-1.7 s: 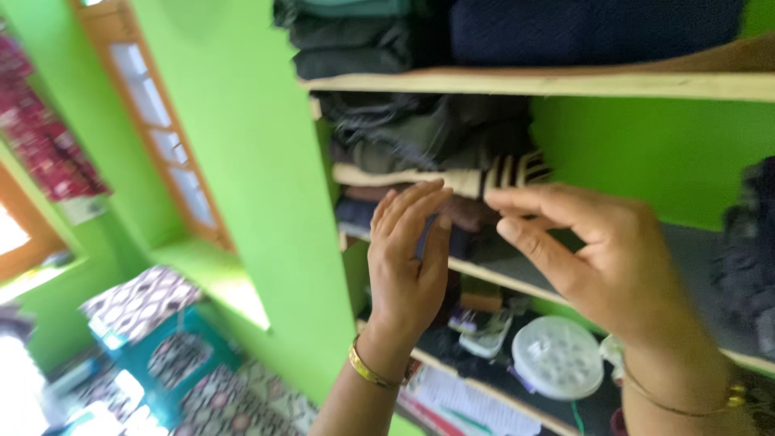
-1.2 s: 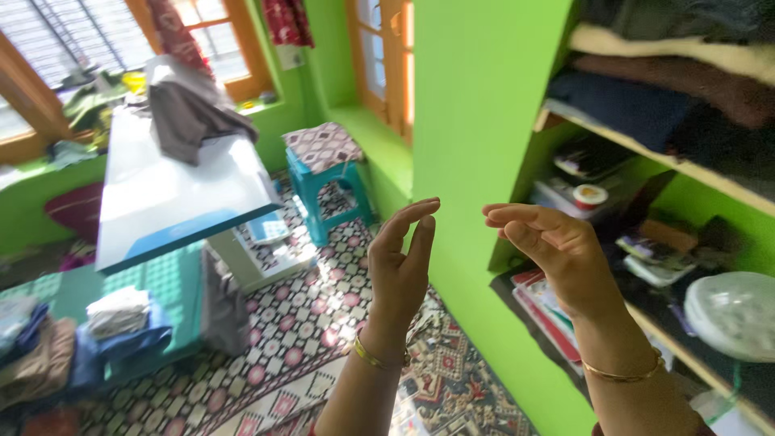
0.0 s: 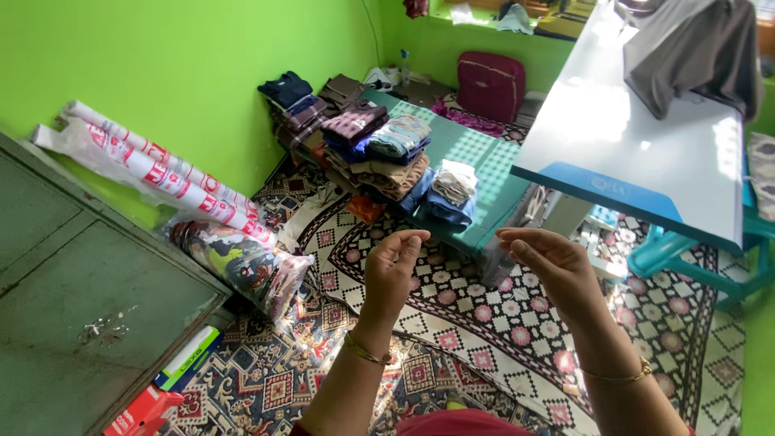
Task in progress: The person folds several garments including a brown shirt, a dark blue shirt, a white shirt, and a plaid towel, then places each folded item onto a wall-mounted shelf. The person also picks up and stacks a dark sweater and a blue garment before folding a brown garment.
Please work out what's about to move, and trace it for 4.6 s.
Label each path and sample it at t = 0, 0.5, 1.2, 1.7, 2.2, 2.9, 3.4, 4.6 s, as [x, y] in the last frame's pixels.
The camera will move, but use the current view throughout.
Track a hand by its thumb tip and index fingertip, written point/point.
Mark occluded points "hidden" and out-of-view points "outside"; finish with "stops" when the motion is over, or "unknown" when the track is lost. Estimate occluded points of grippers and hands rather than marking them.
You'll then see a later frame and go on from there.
olive green folded garment: [312, 142] [312, 142] [312, 142] [312, 142] [312, 142] [312, 142] [313, 140] [303, 45]
left hand: [416, 239]/[427, 235] [335, 172]/[343, 169] [233, 105]/[240, 103] [250, 89]/[257, 90] [286, 123]/[290, 125] [313, 179]/[306, 189] [314, 167]/[314, 174] [301, 90]/[303, 88]
right hand: [516, 249]/[504, 238] [415, 169]/[409, 168] [311, 104]/[311, 106] [307, 83]/[305, 88] [317, 100]/[315, 105] [318, 147]/[319, 150] [319, 150]/[320, 153] [324, 72]/[332, 75]

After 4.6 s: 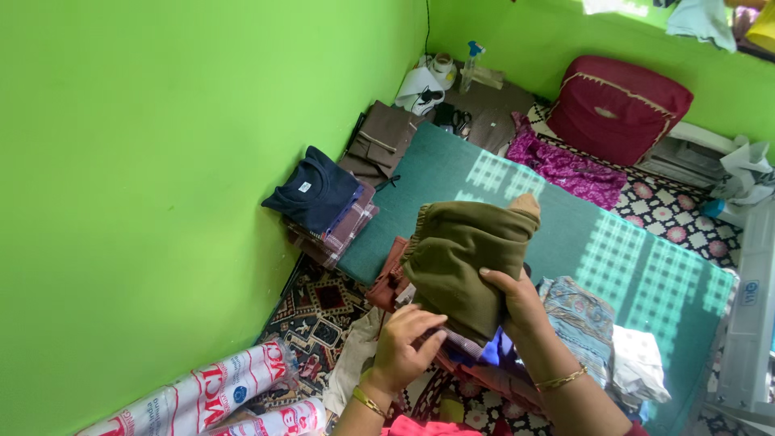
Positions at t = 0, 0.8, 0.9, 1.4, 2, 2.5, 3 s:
olive green folded garment: [467, 264] [655, 431] outside outside hidden hidden hidden
left hand: [439, 330]/[438, 313] [479, 289]/[525, 284] [522, 321]/[555, 301] outside outside outside unknown
right hand: [483, 269]/[485, 248] [546, 404]/[518, 349] outside/[538, 369] outside unknown

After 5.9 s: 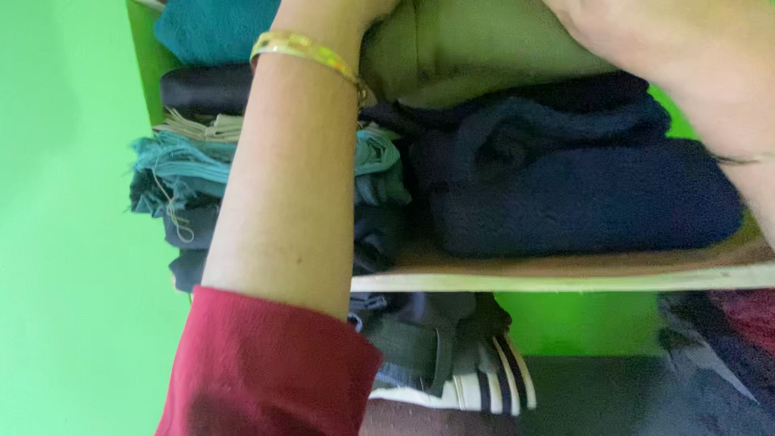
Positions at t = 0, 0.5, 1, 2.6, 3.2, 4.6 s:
olive green folded garment: [478, 36] [501, 41] [542, 17] outside hidden hidden
left hand: outside/[400, 0] [425, 10]/[422, 11] [461, 17]/[473, 12] [423, 105]/[448, 38] outside/[429, 428] unknown

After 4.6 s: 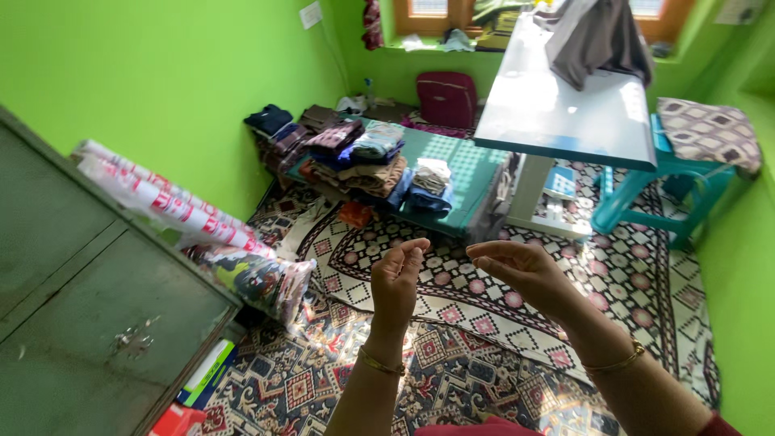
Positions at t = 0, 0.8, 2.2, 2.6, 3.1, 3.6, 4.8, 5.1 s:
left hand: [417, 248]/[426, 241] [336, 164]/[343, 163] [250, 111]/[254, 111] [253, 117]/[257, 116] [266, 142]/[269, 146] [274, 152]/[272, 166] [264, 125]/[265, 130] [263, 109]/[269, 115]
right hand: [480, 263]/[469, 255] [382, 155]/[375, 158] [286, 103]/[285, 108] [284, 98]/[281, 104] [285, 113]/[284, 119] [282, 127]/[281, 131] [276, 117]/[276, 127] [280, 104]/[288, 110]

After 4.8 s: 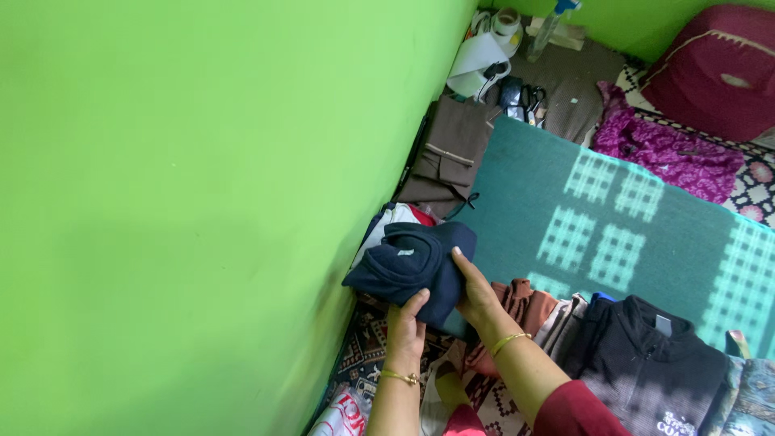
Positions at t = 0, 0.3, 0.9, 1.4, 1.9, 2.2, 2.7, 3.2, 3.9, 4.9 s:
navy crew-neck shirt: [414, 266] [473, 282] outside outside outside hidden hidden hidden hidden hidden
left hand: [425, 294]/[414, 273] [467, 326]/[460, 295] outside outside outside outside unknown
right hand: [455, 251]/[439, 254] [513, 283]/[512, 268] outside unknown

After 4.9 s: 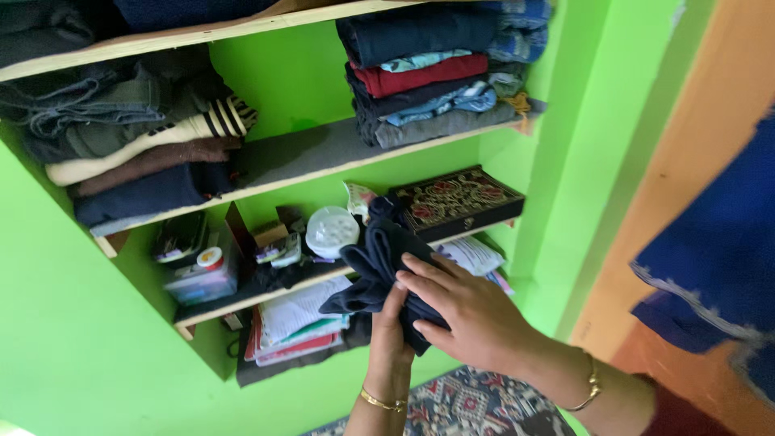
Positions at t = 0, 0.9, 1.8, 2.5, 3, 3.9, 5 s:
navy crew-neck shirt: [390, 272] [319, 181] [348, 166] [346, 154] [355, 119] outside [335, 31]
brown shelf liner sheet: [309, 5] hidden [376, 23] [419, 6] stops
left hand: [399, 283]/[400, 263] [303, 188]/[317, 174] [333, 172]/[337, 161] [336, 156]/[337, 147] [354, 130]/[335, 125] outside outside/[293, 6]

